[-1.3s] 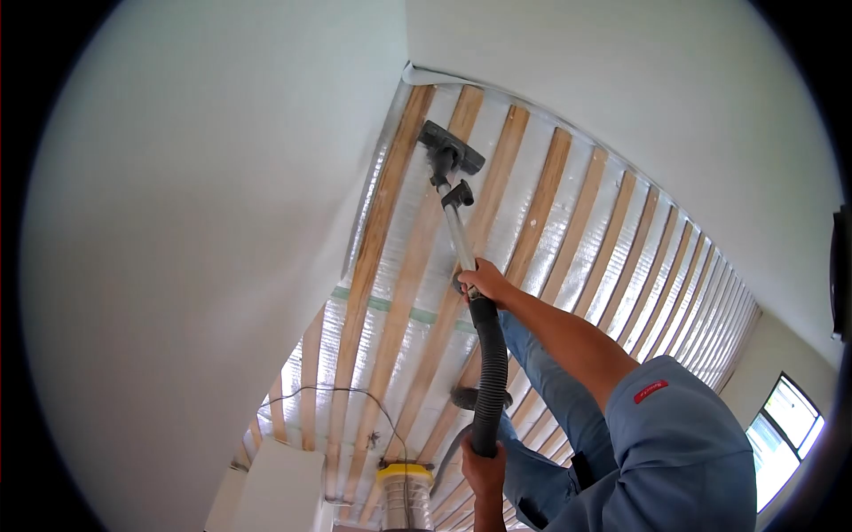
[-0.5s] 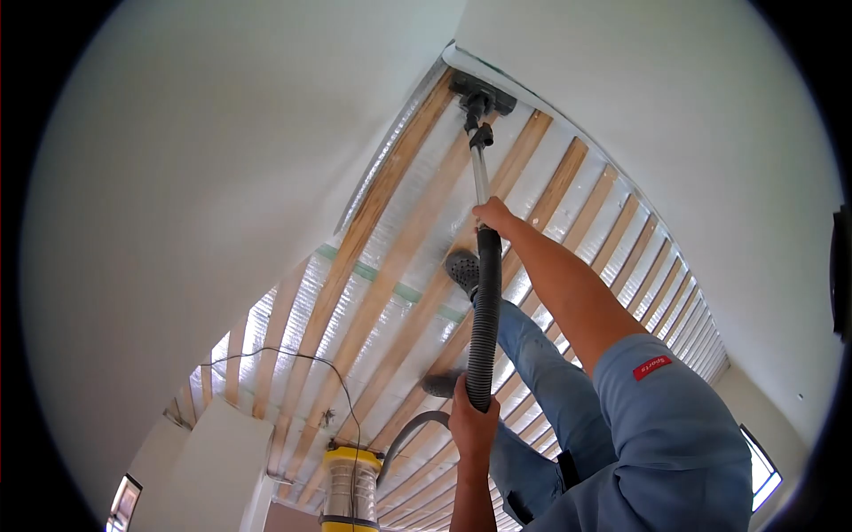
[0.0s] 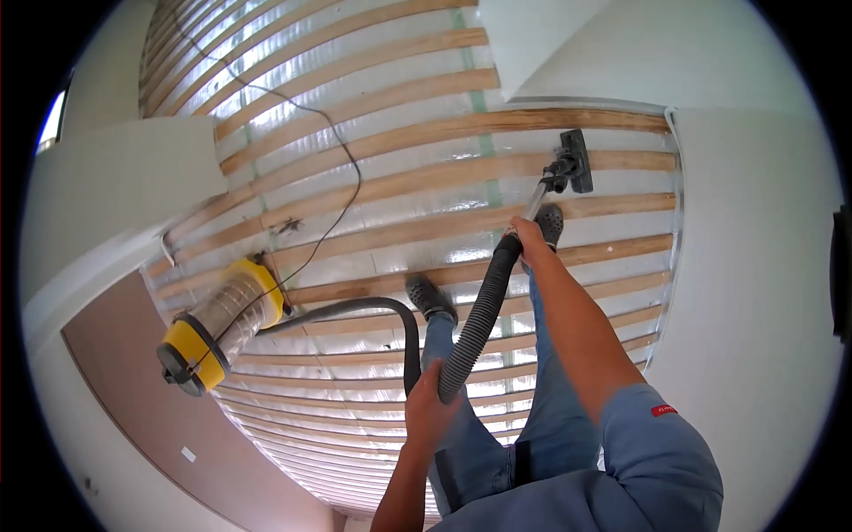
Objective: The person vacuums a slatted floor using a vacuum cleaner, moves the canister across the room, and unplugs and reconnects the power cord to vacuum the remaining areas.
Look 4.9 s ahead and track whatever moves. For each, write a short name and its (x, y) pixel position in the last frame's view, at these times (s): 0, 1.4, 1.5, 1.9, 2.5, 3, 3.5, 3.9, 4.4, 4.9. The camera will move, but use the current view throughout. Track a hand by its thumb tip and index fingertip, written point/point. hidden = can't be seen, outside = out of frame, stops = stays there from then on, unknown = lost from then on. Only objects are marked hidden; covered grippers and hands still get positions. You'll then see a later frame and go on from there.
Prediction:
vacuum wand with floor nozzle and hose: (542, 190) (400, 479) (424, 482) (341, 513) (293, 524) (283, 514) (261, 496) (294, 486) (368, 502) (301, 429)
left hand: (456, 391)/(439, 362) outside outside outside outside outside (318, 529)/(319, 526) (349, 506)/(354, 501) (393, 508)/(404, 506) (323, 461)/(342, 462)
right hand: (511, 219)/(509, 223) (453, 382)/(458, 372) (491, 375)/(481, 359) (376, 449)/(382, 436) (321, 510)/(324, 501) (316, 501)/(322, 498) (316, 509)/(325, 511) (339, 503)/(346, 498) (328, 375)/(344, 371) (468, 126)/(473, 140)

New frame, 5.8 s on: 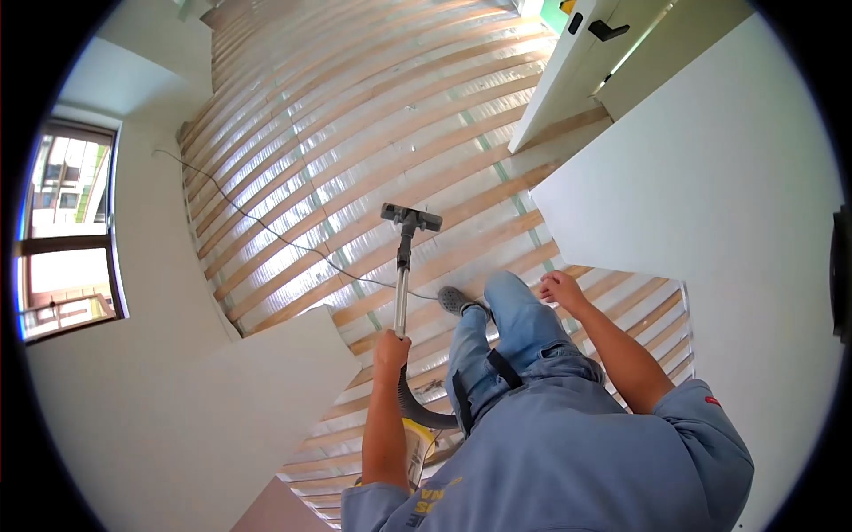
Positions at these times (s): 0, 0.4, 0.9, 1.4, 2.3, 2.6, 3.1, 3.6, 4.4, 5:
vacuum wand with floor nozzle and hose: (403, 263) (424, 201) (467, 197) (420, 224) (312, 282) (299, 278) (443, 159) (427, 175) (329, 245) (350, 304)
left hand: (407, 338)/(396, 340) (392, 210)/(384, 209) (424, 183)/(426, 174) (365, 217)/(369, 204) (265, 277)/(270, 268) (261, 277)/(262, 265) (387, 159)/(390, 148) (380, 163)/(380, 156) (283, 251)/(282, 244) (307, 310)/(310, 319)
right hand: (547, 283)/(543, 283) (486, 242)/(486, 244) (457, 221)/(458, 223) (434, 233)/(434, 235) (404, 250)/(406, 253) (414, 243)/(415, 246) (447, 214)/(446, 218) (458, 202)/(455, 205) (426, 244)/(426, 246) (430, 192)/(432, 196)

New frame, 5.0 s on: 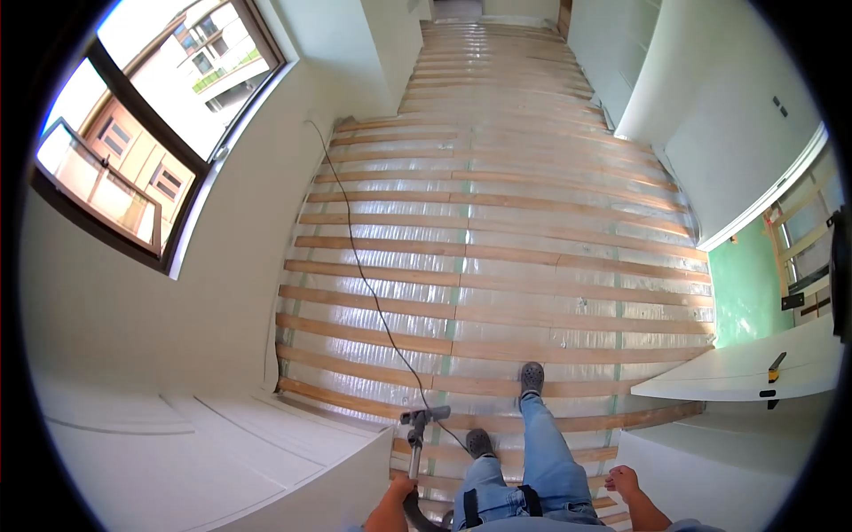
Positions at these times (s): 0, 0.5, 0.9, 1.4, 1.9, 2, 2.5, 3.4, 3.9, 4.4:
vacuum wand with floor nozzle and hose: (417, 440) (432, 438) (430, 381) (407, 367) (408, 357) (414, 351) (427, 358) stops
black power cord with white plug: (365, 282) (365, 282) (365, 282) (365, 282) (365, 282) (365, 282) (365, 282) (365, 282) (316, 156) (350, 164)
left hand: (420, 480)/(414, 484) (460, 447)/(453, 455) (453, 407)/(447, 418) (379, 367)/(374, 378) (361, 342)/(359, 354) (372, 342)/(370, 354) (368, 251)/(371, 253) (350, 182)/(355, 183) (344, 182)/(348, 183) (358, 171)/(363, 172)
right hand: (612, 472)/(609, 473) (626, 323)/(624, 327) (523, 202)/(522, 206) (462, 162)/(463, 166) (412, 112)/(416, 116) (403, 102)/(406, 106) (370, 137)/(375, 140) (333, 117)/(336, 118) (314, 126)/(312, 126) (360, 116)/(363, 115)

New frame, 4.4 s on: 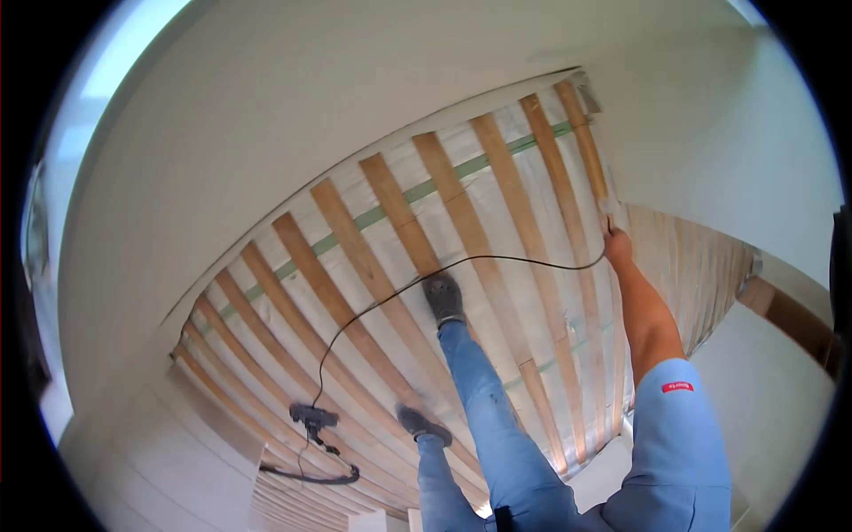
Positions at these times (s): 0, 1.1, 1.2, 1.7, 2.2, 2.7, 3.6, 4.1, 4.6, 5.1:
vacuum wand with floor nozzle and hose: (330, 450) (330, 450) (330, 450) (330, 450) (330, 451) (316, 505) outside outside outside outside
black power cord with white plug: (479, 258) (291, 495) (287, 490) (287, 490) (297, 471) (299, 508) outside outside outside outside
left hand: (413, 531)/(415, 531) outside outside (388, 520)/(386, 518) (354, 473)/(349, 470) (337, 523)/(337, 519) outside outside outside outside
right hand: (606, 232)/(608, 236) (362, 528)/(367, 523) (366, 526)/(366, 522) (351, 523)/(351, 520) (357, 520)/(357, 519) outside outside outside outside outside

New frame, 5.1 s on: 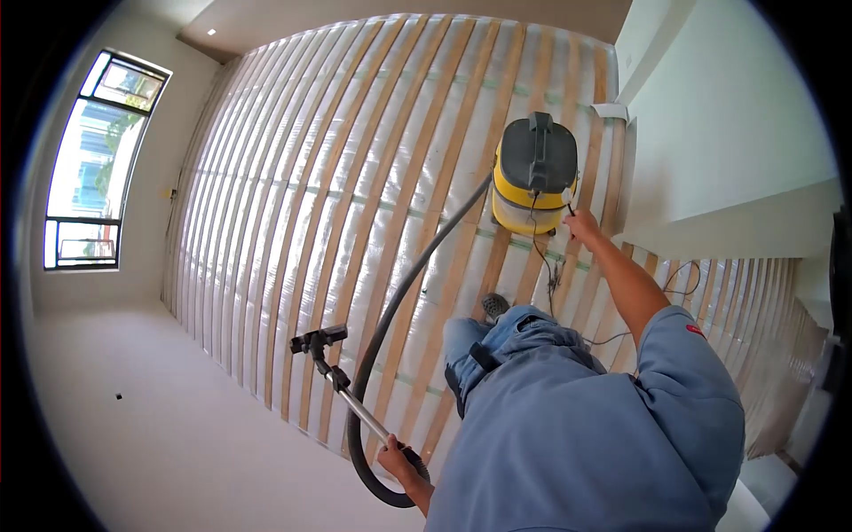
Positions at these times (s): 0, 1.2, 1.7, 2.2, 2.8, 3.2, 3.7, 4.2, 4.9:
vacuum wand with floor nozzle and hose: (337, 379) (307, 160) (281, 167) (229, 210) (229, 190) (247, 134) (239, 58) (255, 31) outside
yellow and steel vacuum canister: (535, 176) (535, 176) (497, 119) (375, 84) (314, 105) stops
black power cord with white plug: (572, 266) (577, 119) (435, 46) (310, 58) (274, 68) (329, 7) outside outside outside
left hand: (390, 436)/(399, 445) (329, 221)/(334, 226) (313, 190)/(320, 192) (261, 215)/(270, 212) (257, 198)/(266, 194) (270, 150)/(276, 149) (264, 89)/(273, 88) (275, 60)/(280, 60) (277, 7)/(280, 7)
right hand: (566, 217)/(568, 225) (532, 140)/(539, 146) (456, 72)/(468, 73) (332, 68)/(341, 63) (280, 88)/(284, 84) (351, 5)/(360, 2) outside outside outside

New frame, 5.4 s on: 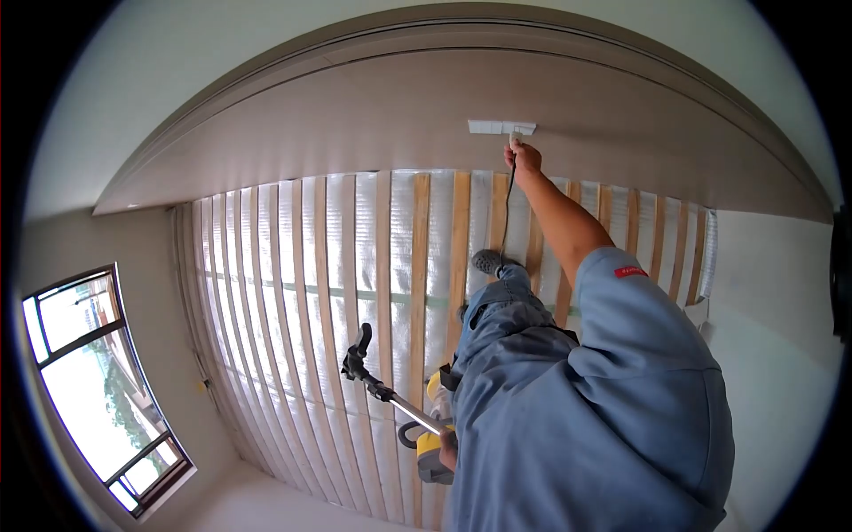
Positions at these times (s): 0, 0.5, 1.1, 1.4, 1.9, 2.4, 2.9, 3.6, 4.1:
vacuum wand with floor nozzle and hose: (381, 391) (380, 365) (386, 375) (383, 393) (361, 425) (367, 486) (349, 497) (276, 466) (232, 442)
black power cord with white plug: (510, 186) (514, 170) (480, 185) (473, 216) (282, 347) stops
left hand: (437, 431)/(450, 431) (445, 413)/(457, 417) (452, 415)/(465, 419) (452, 430)/(463, 432) (414, 460)/(425, 460) (411, 512)/(420, 512) (365, 531)/outside (296, 496)/(300, 499) (250, 469)/(253, 472)
right hand: (513, 137)/(508, 143) (518, 136)/(514, 142) (516, 132)/(511, 138) (527, 129)/(525, 139) (428, 332)/(430, 324) (354, 380)/(360, 376) (347, 359)/(353, 358) (230, 369)/(234, 369) (232, 402)/(237, 402)

